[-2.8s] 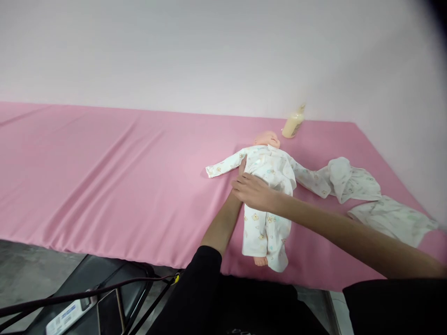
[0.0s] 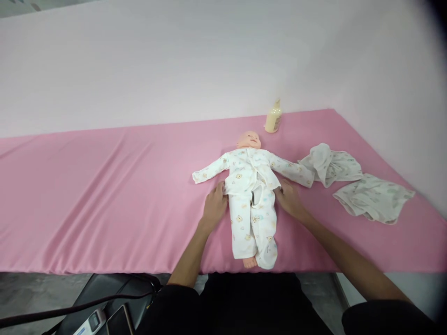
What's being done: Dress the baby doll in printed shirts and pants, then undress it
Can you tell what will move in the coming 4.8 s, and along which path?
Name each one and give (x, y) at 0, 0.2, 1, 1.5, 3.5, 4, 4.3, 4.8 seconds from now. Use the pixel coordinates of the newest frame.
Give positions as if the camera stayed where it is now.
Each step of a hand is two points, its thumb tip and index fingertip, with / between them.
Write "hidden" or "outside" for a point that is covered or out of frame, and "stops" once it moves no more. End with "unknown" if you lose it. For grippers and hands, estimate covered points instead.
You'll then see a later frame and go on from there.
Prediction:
left hand: (223, 195)/(226, 184) (222, 197)/(227, 188) (246, 195)/(248, 191) (249, 197)/(251, 188) (238, 151)/(242, 149) (240, 153)/(243, 153) (240, 153)/(242, 154) (245, 150)/(246, 151)
right hand: (276, 185)/(280, 193) (277, 190)/(283, 198) (266, 194)/(263, 197) (259, 197)/(253, 184) (243, 148)/(241, 148) unknown

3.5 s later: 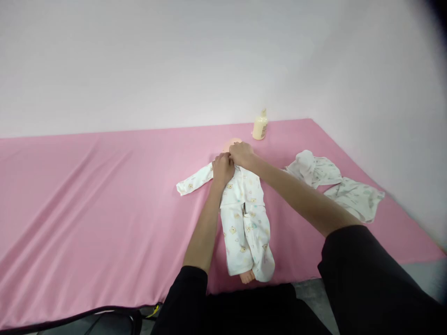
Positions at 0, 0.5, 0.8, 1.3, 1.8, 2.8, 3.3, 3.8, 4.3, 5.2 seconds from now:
left hand: (229, 159)/(233, 157) (232, 161)/(234, 161) (231, 161)/(233, 162) (236, 158)/(237, 159) (239, 159)/(237, 159) (238, 161)/(238, 165) (232, 164)/(237, 161) (230, 164)/(238, 161) (230, 164)/(238, 162) (237, 168)/(240, 171)

